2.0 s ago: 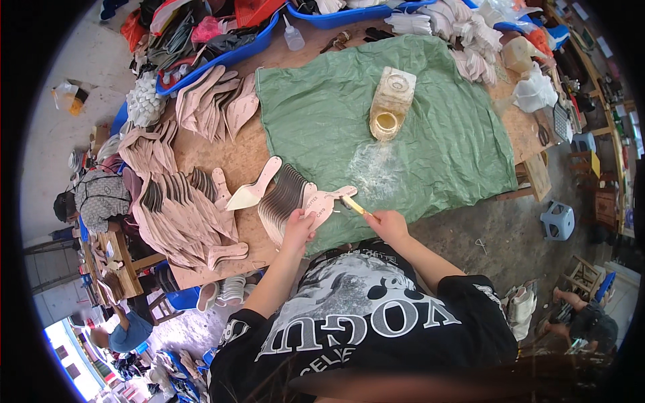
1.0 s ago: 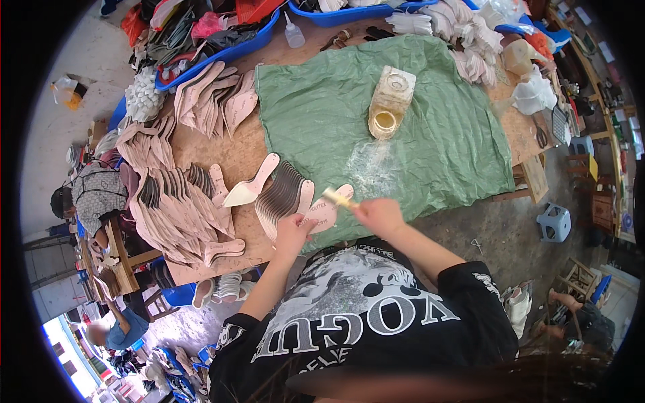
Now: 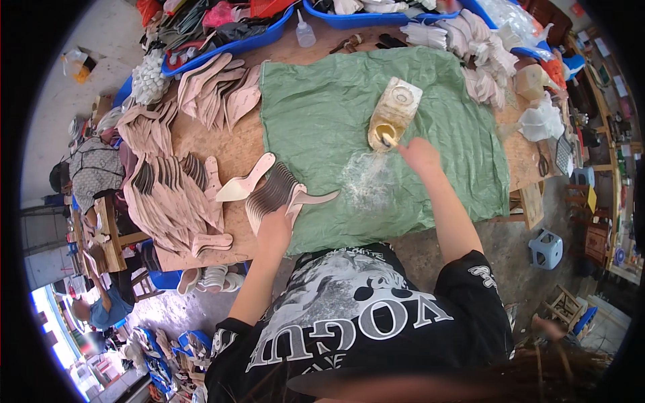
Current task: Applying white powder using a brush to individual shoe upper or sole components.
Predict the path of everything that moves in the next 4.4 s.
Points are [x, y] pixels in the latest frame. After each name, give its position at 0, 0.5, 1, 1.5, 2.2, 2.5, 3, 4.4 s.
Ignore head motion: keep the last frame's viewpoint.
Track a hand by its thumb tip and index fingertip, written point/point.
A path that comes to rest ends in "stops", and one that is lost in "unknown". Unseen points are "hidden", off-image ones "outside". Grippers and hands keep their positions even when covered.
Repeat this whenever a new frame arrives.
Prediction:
yellow-handled brush: [391, 142] [317, 226] [328, 221] [343, 195] [321, 211] [338, 192] [354, 178] [367, 195]
pink shoe insole: [307, 199] [313, 212] [312, 214] [314, 215] [321, 216] [296, 224] [190, 259] [215, 244]
left hand: [290, 215]/[284, 208] [295, 219]/[299, 220] [292, 222]/[296, 221] [290, 225]/[294, 227] [300, 232]/[304, 231] [285, 232]/[290, 226] [185, 258]/[183, 248] [241, 198]/[235, 191]
right hand: [402, 151]/[411, 154] [331, 237]/[341, 246] [339, 232]/[351, 238] [352, 203]/[363, 207] [330, 221]/[339, 228] [351, 209]/[351, 213] [366, 200]/[364, 210] [373, 216]/[371, 224]

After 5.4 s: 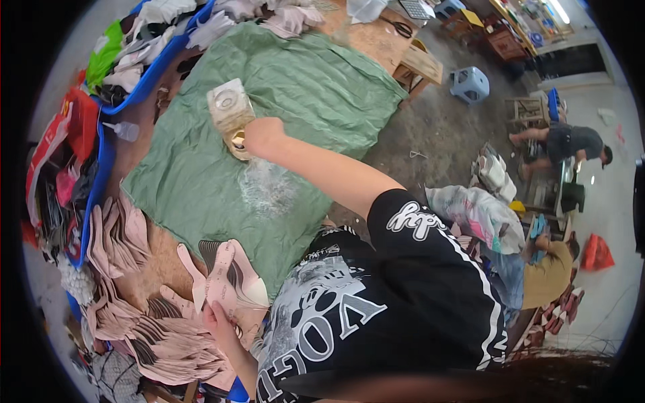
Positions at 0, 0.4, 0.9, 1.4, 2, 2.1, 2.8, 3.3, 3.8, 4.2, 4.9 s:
yellow-handled brush: [240, 140] [246, 147] [255, 157] [278, 261] [282, 232] [282, 229] [267, 238] [246, 138] [255, 140] [260, 185] [277, 241]
pink shoe insole: [220, 279] [239, 273] [247, 260] [250, 259] [249, 259] [249, 258] [259, 268] [247, 260] [252, 254] [258, 256] [257, 257]
left hand: [212, 303]/[220, 303] [228, 292]/[232, 296] [243, 280]/[244, 277] [249, 273]/[252, 272] [245, 276]/[248, 274] [246, 276]/[248, 272] [262, 282]/[262, 286] [250, 282]/[235, 283] [252, 285]/[253, 290] [261, 283]/[260, 276] [254, 283]/[256, 278]
right hand: [254, 144]/[254, 141] [260, 152]/[262, 150] [267, 163]/[282, 165] [294, 265]/[307, 260] [295, 237]/[309, 238] [293, 233]/[307, 234] [282, 241]/[298, 237] [257, 133]/[264, 128] [267, 140]/[282, 131] [275, 184]/[294, 182] [291, 244]/[306, 239]

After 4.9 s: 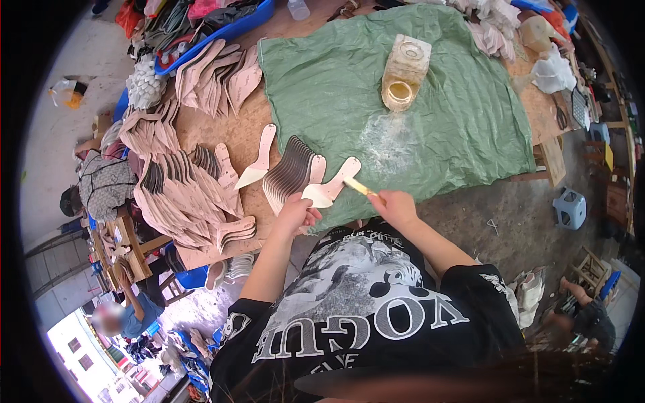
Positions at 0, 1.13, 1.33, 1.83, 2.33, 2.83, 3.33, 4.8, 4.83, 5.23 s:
yellow-handled brush: [360, 188] [328, 196] [336, 183] [375, 145] [359, 153] [375, 149] [413, 102] [360, 190] [361, 188] [378, 187]
pink shoe insole: [333, 186] [338, 187] [340, 184] [263, 199] [220, 222] stops
pink shoe insole: [260, 161] [260, 161] [260, 161] [260, 161] [260, 161] [269, 156] [248, 174] [336, 184] stops
left hand: [310, 203]/[315, 202] [322, 209]/[327, 205] [320, 209]/[324, 205] [244, 235]/[246, 229] [215, 247]/[203, 235] [263, 181]/[262, 175] [237, 196]/[244, 197] [324, 191]/[325, 196] [323, 192]/[324, 197] [322, 199]/[322, 201]
right hand: [369, 200]/[382, 207] [343, 199]/[351, 213] [350, 190]/[354, 200] [392, 158]/[390, 175] [376, 164]/[377, 181] [393, 165]/[390, 179] [424, 108]/[439, 116] [375, 205]/[386, 210] [375, 203]/[385, 208] [387, 199]/[398, 207]

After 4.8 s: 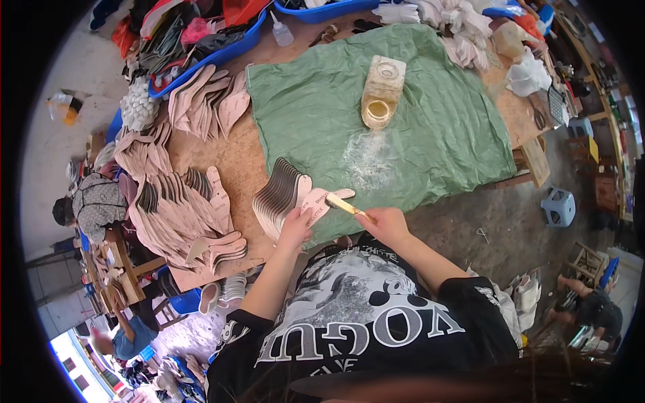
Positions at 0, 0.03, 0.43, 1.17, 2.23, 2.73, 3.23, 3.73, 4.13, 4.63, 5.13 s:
yellow-handled brush: [345, 206] [345, 204] [363, 203] [330, 207] [390, 121] [332, 223] [345, 213] [344, 193] [315, 214] [316, 210] [342, 200]
left hand: [311, 209]/[312, 213] [310, 210]/[311, 214] [309, 216]/[310, 219] [312, 224]/[307, 229] [300, 222]/[296, 227] [305, 221]/[308, 221] [302, 222]/[304, 226] [302, 225]/[304, 230] [308, 228]/[313, 231] [311, 227]/[314, 230] [298, 221]/[303, 221]
right hand: [360, 219]/[370, 223] [359, 217]/[369, 222] [372, 214]/[383, 222] [346, 212]/[360, 218] [399, 129]/[411, 134] [349, 230]/[360, 236] [356, 222]/[368, 227] [354, 200]/[368, 201] [330, 221]/[337, 232] [329, 219]/[335, 229] [354, 214]/[365, 220]

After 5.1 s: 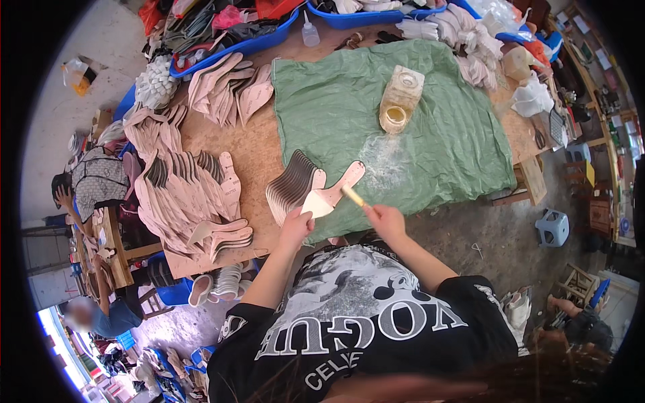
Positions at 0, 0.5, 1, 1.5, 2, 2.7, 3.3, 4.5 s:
yellow-handled brush: [355, 197] [387, 176] [377, 159] [378, 165] [403, 166] [400, 119] [404, 123] [370, 193]
pink shoe insole: [332, 193] [255, 205] [210, 231] [217, 229] stops
pink shoe insole: hidden hidden hidden hidden hidden [258, 179] [296, 172] [336, 193]
left hand: [311, 213]/[315, 213] [236, 237]/[239, 236] [197, 258]/[193, 248] [249, 239]/[236, 225] [281, 194]/[290, 202] [261, 196]/[251, 190] [299, 198]/[295, 181] [326, 202]/[329, 203]
right hand: [366, 212]/[374, 219] [398, 191]/[403, 198] [391, 171]/[396, 180] [391, 178]/[399, 185] [414, 177]/[418, 187] [410, 121]/[421, 123] [412, 127]/[424, 129] [381, 204]/[390, 212]

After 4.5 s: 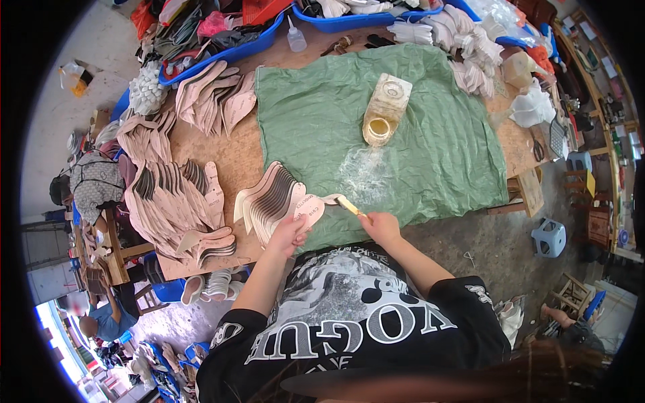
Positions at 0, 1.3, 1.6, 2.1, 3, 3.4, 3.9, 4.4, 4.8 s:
yellow-handled brush: [350, 207] [389, 139] [385, 130] [387, 131] [380, 154] [337, 218] [377, 166] [382, 131] [387, 135]
pink shoe insole: [313, 208] [313, 213] [302, 204] [287, 194] [312, 211] [314, 212] [309, 209] [304, 216] [314, 218]
left hand: [303, 216]/[306, 217] [305, 227]/[292, 222] [292, 219]/[290, 214] [258, 246]/[249, 219] [302, 226]/[304, 222] [302, 228]/[304, 231] [301, 234]/[290, 221] [289, 235]/[285, 235] [299, 238]/[301, 243]
right hand: [360, 219]/[370, 226] [399, 144]/[410, 151] [396, 131]/[408, 135] [399, 134]/[411, 144] [392, 167]/[404, 179] [349, 232]/[359, 243] [387, 178]/[397, 192] [393, 137]/[403, 138] [394, 144]/[407, 148]

